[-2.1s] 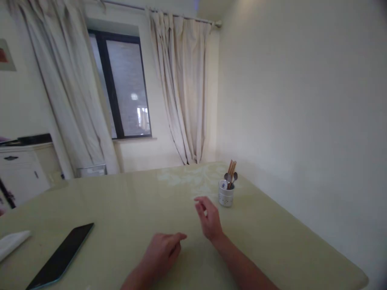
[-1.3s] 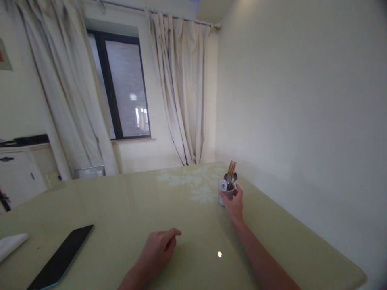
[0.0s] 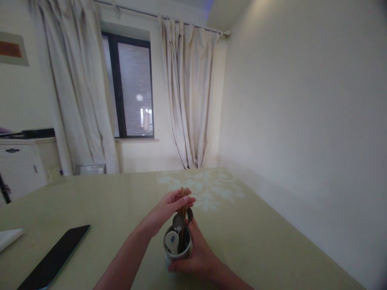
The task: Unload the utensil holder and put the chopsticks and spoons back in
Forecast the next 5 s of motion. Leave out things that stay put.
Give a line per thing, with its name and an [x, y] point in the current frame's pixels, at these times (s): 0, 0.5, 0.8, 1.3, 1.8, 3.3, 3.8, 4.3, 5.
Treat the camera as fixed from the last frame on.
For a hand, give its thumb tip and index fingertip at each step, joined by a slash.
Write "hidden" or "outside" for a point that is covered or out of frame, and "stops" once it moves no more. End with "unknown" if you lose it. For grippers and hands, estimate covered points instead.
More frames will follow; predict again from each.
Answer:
bundle of wooden chopsticks: [183, 216] [183, 216] [184, 216] [183, 216] [182, 218] [183, 213] [178, 211] [188, 193] [174, 198]
left hand: [189, 195]/[191, 193] [190, 197]/[190, 198] [191, 196]/[191, 200] [188, 197]/[188, 201] [186, 201]/[188, 208] [183, 222]/[188, 222] [181, 207]/[182, 212] [193, 203]/[192, 204] [176, 196]/[175, 194]
right hand: [168, 276]/[175, 215] [187, 261]/[180, 220] [196, 192]/[193, 184] [185, 189]/[184, 193] [182, 194]/[182, 197] [180, 198]/[183, 200] [175, 188]/[175, 188] [204, 169]/[201, 168] [198, 171]/[191, 158]

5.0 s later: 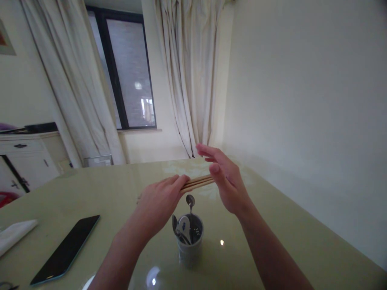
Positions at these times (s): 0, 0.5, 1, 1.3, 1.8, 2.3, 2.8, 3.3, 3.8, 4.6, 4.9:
bundle of wooden chopsticks: [181, 188] [154, 203] [154, 204] [157, 208] [159, 209] [164, 212] stops
small metal spoon: [190, 207] [192, 208] [196, 211] [196, 212] [196, 212] [194, 201] [196, 187] [187, 176] [166, 196] [171, 201] [171, 201]
large metal spoon: [177, 228] [177, 228] [177, 228] [177, 228] [177, 228] [177, 228] [177, 228] [177, 228] [178, 225] [181, 182] [176, 187]
left hand: [183, 186]/[183, 184] [161, 200]/[159, 205] [159, 203]/[160, 206] [166, 208]/[162, 204] [169, 211]/[172, 201] [177, 207]/[183, 198] [181, 208]/[186, 200] [182, 183]/[186, 180] [159, 200]/[165, 200] [175, 180]/[182, 182] [177, 188]/[180, 186]
right hand: [210, 159]/[200, 145] [191, 206]/[190, 203] [197, 202]/[194, 205] [198, 201]/[195, 204] [197, 201]/[195, 205] [194, 182]/[194, 187] [205, 163]/[202, 165] [194, 168]/[191, 170] [178, 223]/[171, 213] [198, 167]/[197, 167] [193, 172]/[192, 172]

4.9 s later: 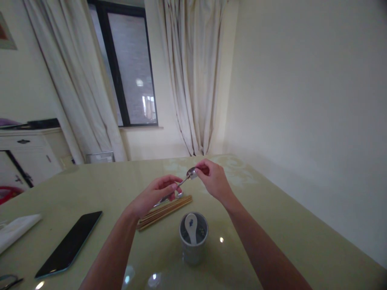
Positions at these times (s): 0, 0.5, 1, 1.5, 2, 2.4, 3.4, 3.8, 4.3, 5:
wooden chopstick: hidden hidden hidden hidden hidden hidden hidden hidden [184, 207] [226, 188]
large metal spoon: [179, 184] [164, 194] [165, 200] [165, 203] stops
white ceramic spoon: [191, 226] [192, 228] [193, 224] [194, 182] [179, 184] [157, 195] [159, 198] stops
left hand: [180, 186]/[183, 183] [160, 196]/[163, 197] [163, 199]/[166, 199] [173, 175]/[177, 172] [177, 186]/[179, 185] [152, 194]/[155, 196] [168, 214]/[169, 212] [168, 213]/[169, 214] [180, 211]/[186, 210] [169, 206]/[173, 200]
right hand: [195, 170]/[194, 170] [188, 220]/[189, 205] [195, 213]/[191, 215] [205, 176]/[200, 175] [187, 178]/[187, 175] [211, 198]/[204, 203] [212, 197]/[202, 208] [211, 198]/[203, 209] [204, 200]/[198, 207] [229, 185]/[227, 187]

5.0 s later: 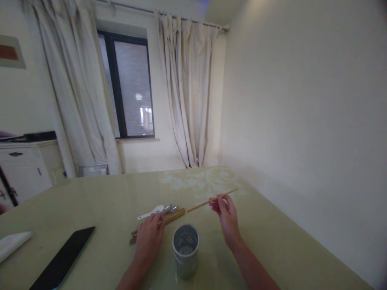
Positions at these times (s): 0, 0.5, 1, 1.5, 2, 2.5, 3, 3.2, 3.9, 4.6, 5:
wooden chopstick: [212, 201] [198, 223] [194, 226] [196, 224] [196, 224] [196, 224] [196, 224] [196, 224] [196, 224] hidden hidden
wooden chopstick: hidden hidden [164, 227] [184, 222] [210, 205] [202, 227] [202, 227] [202, 227] [202, 227] hidden hidden
wooden chopstick: hidden hidden hidden hidden hidden hidden [176, 220] [188, 221] [214, 210] [202, 228] hidden
wooden chopstick: hidden hidden hidden hidden hidden hidden hidden hidden hidden [172, 219] [188, 221]
left hand: [163, 221]/[166, 214] [161, 226]/[163, 227] [163, 227]/[165, 229] [179, 232]/[186, 227] [160, 222]/[164, 220] [159, 225]/[161, 226] [171, 224]/[175, 225] [183, 233]/[189, 231] [158, 224]/[160, 225] [168, 223]/[172, 225] [180, 228]/[185, 226]
right hand: [219, 198]/[217, 200] [199, 218]/[198, 218] [196, 220]/[194, 221] [191, 219]/[190, 218] [221, 197]/[218, 195] [202, 213]/[200, 209] [197, 215]/[193, 218] [192, 217]/[189, 217] [226, 197]/[220, 193] [206, 209]/[200, 219] [195, 215]/[193, 216]

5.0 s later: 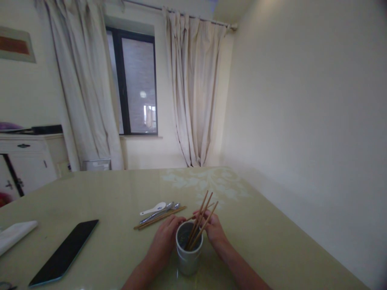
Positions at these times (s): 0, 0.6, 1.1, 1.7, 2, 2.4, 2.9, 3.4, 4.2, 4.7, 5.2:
wooden chopstick: [190, 218] [222, 209] [203, 219] hidden hidden hidden hidden hidden hidden hidden hidden
wooden chopstick: hidden hidden hidden [165, 219] [169, 224] [187, 221] [228, 202] [203, 220] hidden hidden hidden
wooden chopstick: hidden hidden hidden [162, 217] [162, 217] [162, 217] [161, 217] [166, 223] [195, 216] [220, 208] [201, 219]
small metal spoon: [164, 210] [164, 210] [164, 210] [164, 210] [164, 210] [164, 210] [164, 210] [164, 210] [164, 210] [167, 210] [177, 218]
left hand: [181, 225]/[186, 223] [180, 223]/[194, 224] [179, 224]/[195, 223] [161, 223]/[163, 223] [166, 223]/[168, 225] [184, 227]/[190, 227] [158, 221]/[161, 216] [163, 222]/[167, 223] [181, 222]/[186, 219] [159, 220]/[162, 216] [167, 224]/[170, 227]
right hand: [197, 213]/[195, 214] [230, 197]/[227, 196] [202, 215]/[205, 223] [208, 207]/[204, 224] [198, 213]/[199, 226] [197, 214]/[194, 216] [235, 194]/[232, 194] [214, 207]/[209, 219] [205, 206]/[202, 210] [230, 198]/[226, 195] [210, 206]/[210, 213]

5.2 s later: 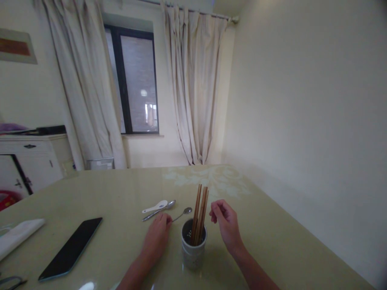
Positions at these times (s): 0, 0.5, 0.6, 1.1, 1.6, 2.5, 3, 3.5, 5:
small metal spoon: [178, 217] [204, 210] [215, 206] [206, 216] [197, 220] [197, 214] stops
large metal spoon: [160, 209] [160, 209] [164, 208] [165, 216] [172, 213] [185, 223] [221, 209] [205, 222] [205, 217]
white ceramic spoon: [157, 206] [157, 206] [157, 206] [157, 206] [157, 206] [157, 206] [157, 207] [169, 213] [191, 231]
left hand: [169, 222]/[172, 224] [177, 217]/[180, 218] [165, 216]/[170, 212] [160, 218]/[161, 219] [171, 217]/[173, 219] [186, 228]/[190, 227] [152, 215]/[155, 208] [165, 215]/[167, 216] [202, 263]/[199, 221]
right hand: [211, 205]/[211, 211] [209, 202]/[207, 207] [221, 196]/[219, 198] [218, 202]/[216, 200] [205, 213]/[206, 211] [198, 211]/[195, 214] [232, 195]/[230, 193] [214, 205]/[211, 215] [207, 221]/[210, 217]

